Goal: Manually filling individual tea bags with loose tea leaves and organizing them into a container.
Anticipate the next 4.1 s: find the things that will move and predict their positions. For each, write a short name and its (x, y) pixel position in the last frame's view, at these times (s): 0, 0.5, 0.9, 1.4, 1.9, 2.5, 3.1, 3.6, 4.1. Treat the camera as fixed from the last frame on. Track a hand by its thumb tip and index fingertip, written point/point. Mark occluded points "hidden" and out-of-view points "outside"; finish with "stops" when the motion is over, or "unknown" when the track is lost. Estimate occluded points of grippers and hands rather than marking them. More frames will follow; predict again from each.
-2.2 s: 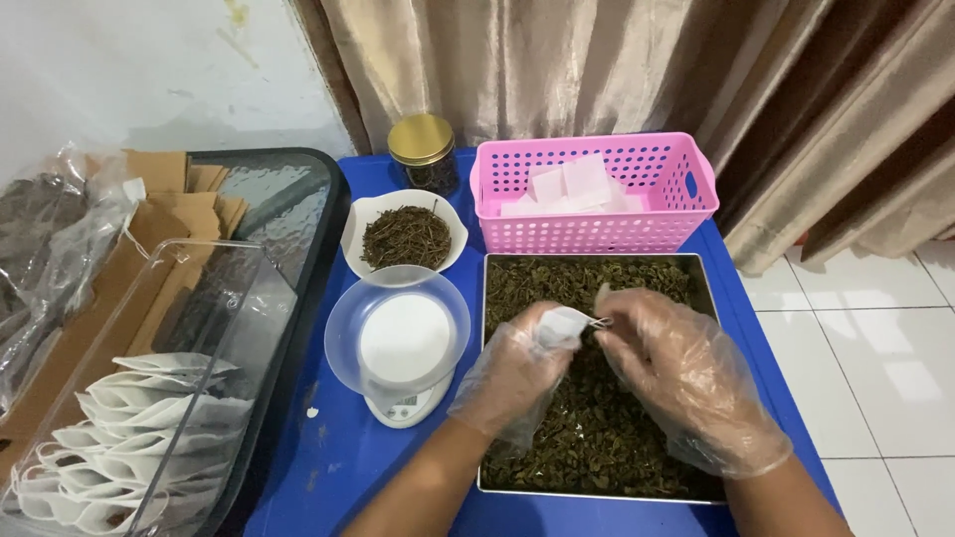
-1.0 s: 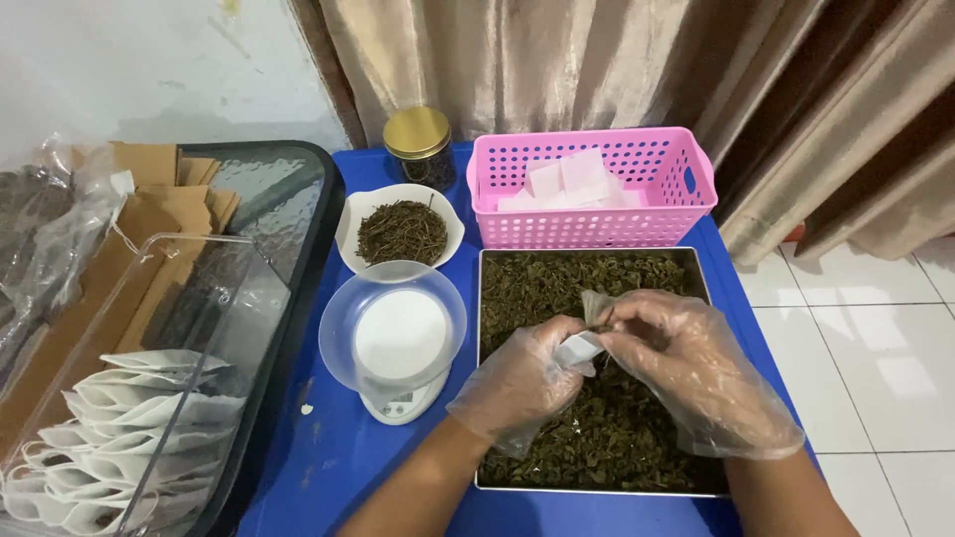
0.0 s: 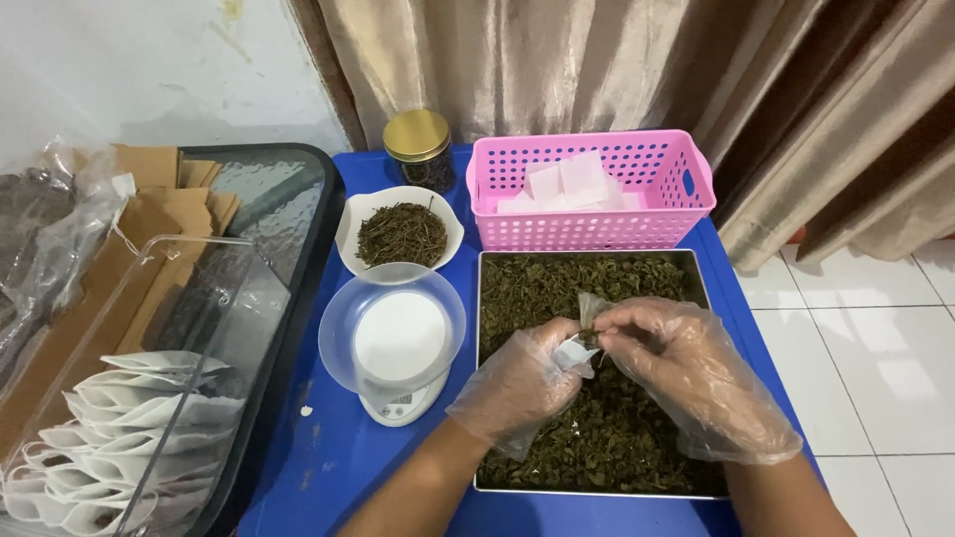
white drawstring tea bag: (571, 355) (574, 355) (577, 363) (569, 355) (565, 352) (577, 338) (567, 342) (575, 336) (554, 316)
left hand: (583, 371)/(589, 349) (585, 371)/(583, 360) (582, 378)/(604, 360) (588, 369)/(596, 351) (588, 366)/(593, 340) (567, 332)/(567, 329) (565, 334)/(573, 343) (591, 358)/(584, 327) (566, 329)/(561, 307)
right hand: (596, 343)/(587, 330) (601, 338)/(597, 341) (592, 342)/(575, 332) (596, 350)/(583, 337) (593, 354)/(575, 336) (603, 337)/(593, 337) (590, 357)/(576, 353) (592, 347)/(584, 337) (617, 388)/(588, 360)

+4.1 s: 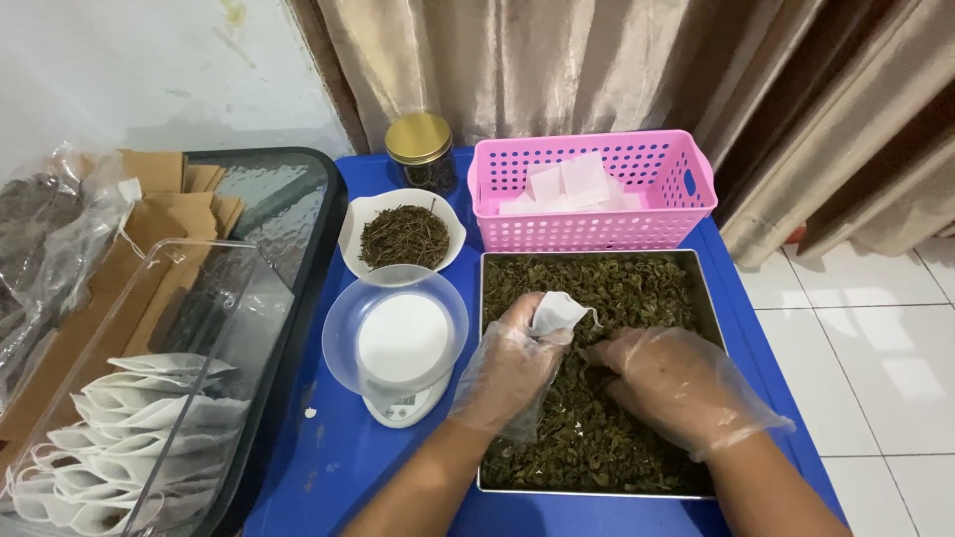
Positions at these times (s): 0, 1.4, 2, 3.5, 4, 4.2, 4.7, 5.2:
white drawstring tea bag: (555, 315) (568, 337) (564, 341) (571, 331) (544, 308) (536, 306) (545, 312) (573, 335)
left hand: (568, 328)/(563, 306) (569, 356)/(577, 330) (571, 355)/(581, 329) (595, 355)/(587, 328) (569, 328)/(551, 297) (559, 325)/(535, 294) (562, 325)/(551, 301) (585, 351)/(582, 326)
right hand: (619, 386)/(590, 358) (605, 327)/(597, 319) (594, 345)/(576, 325) (594, 336)/(586, 327) (598, 339)/(596, 323) (604, 374)/(593, 364) (600, 345)/(591, 355) (620, 326)/(604, 313)

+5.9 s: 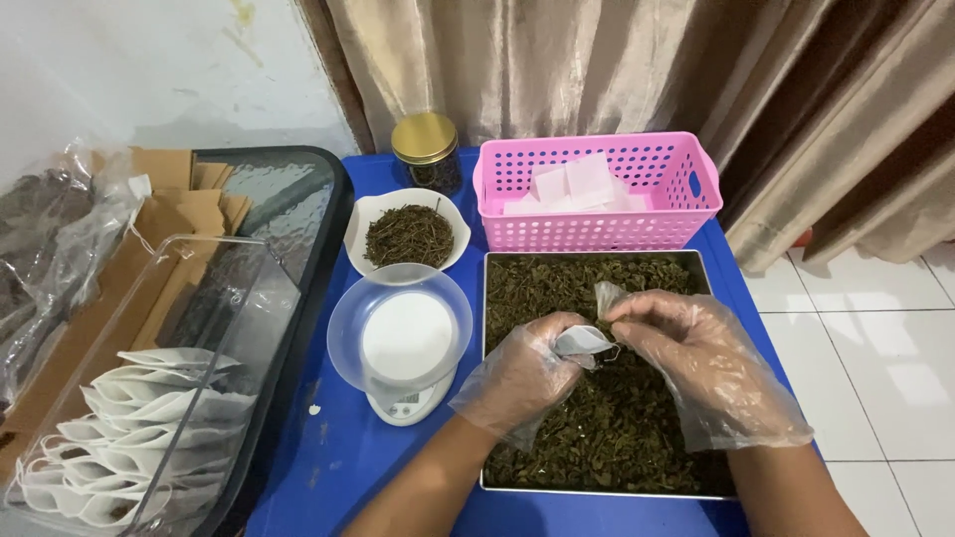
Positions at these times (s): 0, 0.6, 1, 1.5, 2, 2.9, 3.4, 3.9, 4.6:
white drawstring tea bag: (580, 343) (582, 345) (583, 347) (582, 348) (580, 352) (577, 348) (572, 347) (580, 335) (568, 327)
left hand: (583, 360)/(595, 331) (587, 364)/(594, 334) (589, 366)/(592, 334) (593, 368)/(597, 338) (593, 367)/(603, 339) (594, 367)/(597, 343) (587, 359)/(594, 346) (574, 326)/(580, 322) (591, 347)/(591, 321)
right hand: (615, 329)/(605, 321) (617, 328)/(607, 320) (616, 323)/(608, 313) (613, 333)/(599, 325) (602, 343)/(596, 341) (605, 340)/(593, 335) (588, 360)/(569, 338) (596, 339)/(586, 313) (597, 337)/(587, 318)

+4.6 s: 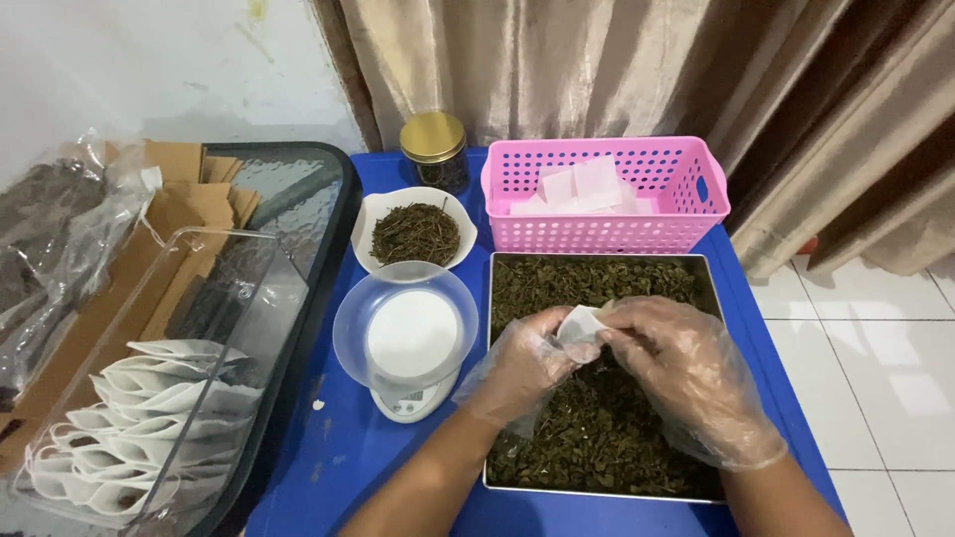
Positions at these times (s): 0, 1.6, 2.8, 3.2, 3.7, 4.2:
white drawstring tea bag: (579, 328) (386, 311) (386, 311) (386, 311) (386, 311) (420, 318)
left hand: (599, 349)/(598, 324) (573, 394)/(585, 357) (571, 354)/(565, 358) (576, 352)/(575, 334) (487, 315)/(471, 306) (407, 317)/(409, 316)
right hand: (606, 339)/(596, 320) (590, 405)/(590, 356) (594, 371)/(588, 360) (591, 368)/(581, 345) (541, 341)/(520, 326) (449, 305)/(458, 309)

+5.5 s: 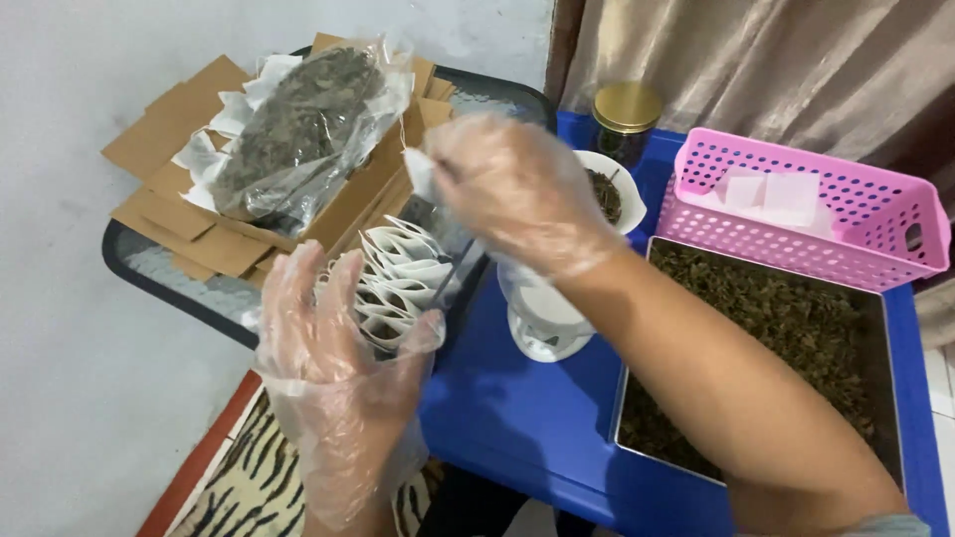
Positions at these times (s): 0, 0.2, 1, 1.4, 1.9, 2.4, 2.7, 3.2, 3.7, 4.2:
white drawstring tea bag: (422, 173) (406, 208) (378, 223) (387, 221) (397, 218) (404, 203) (431, 195) (433, 211) (404, 241) (397, 245)
left hand: (434, 307)/(354, 254) (443, 317)/(353, 248) (427, 322)/(314, 250) (421, 323)/(348, 247) (476, 354)/(436, 252) (427, 309)/(408, 232) (431, 241)/(436, 231) (454, 267)/(368, 270) (440, 180)/(420, 211) (472, 186)/(413, 242)
right hand: (463, 148)/(459, 177) (431, 210)/(447, 217) (375, 230)/(436, 247) (375, 221)/(433, 244) (403, 221)/(459, 231) (434, 210)/(463, 219) (454, 187)/(480, 202) (438, 213)/(500, 233) (459, 218)/(464, 165) (429, 276)/(454, 290)

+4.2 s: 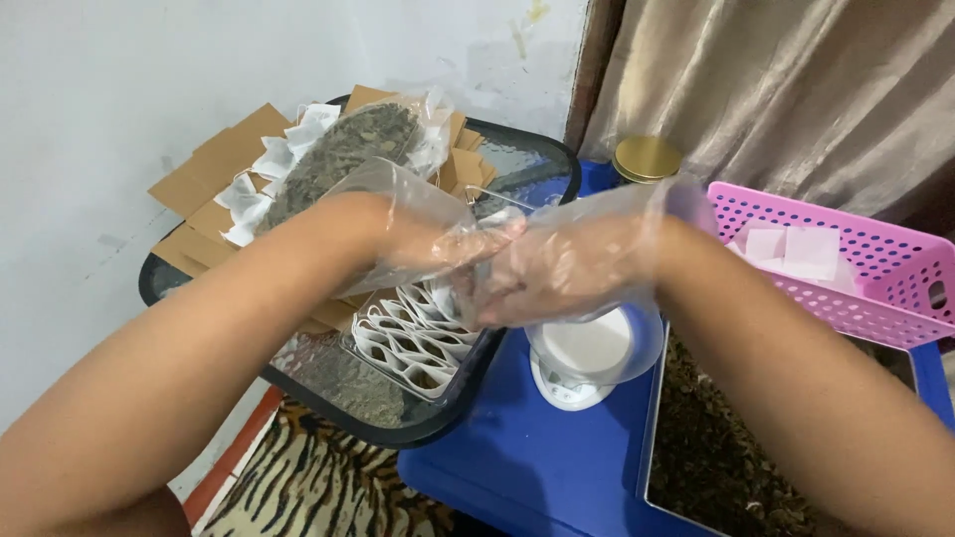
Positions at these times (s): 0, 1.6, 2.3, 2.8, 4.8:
left hand: (525, 240)/(457, 289) (439, 285)/(459, 294) (426, 255)/(410, 274) (419, 277)/(416, 278) (405, 232)/(362, 234)
right hand: (478, 324)/(496, 336) (491, 219)/(474, 199) (425, 345)/(425, 294) (436, 330)/(478, 296) (481, 293)/(491, 291)

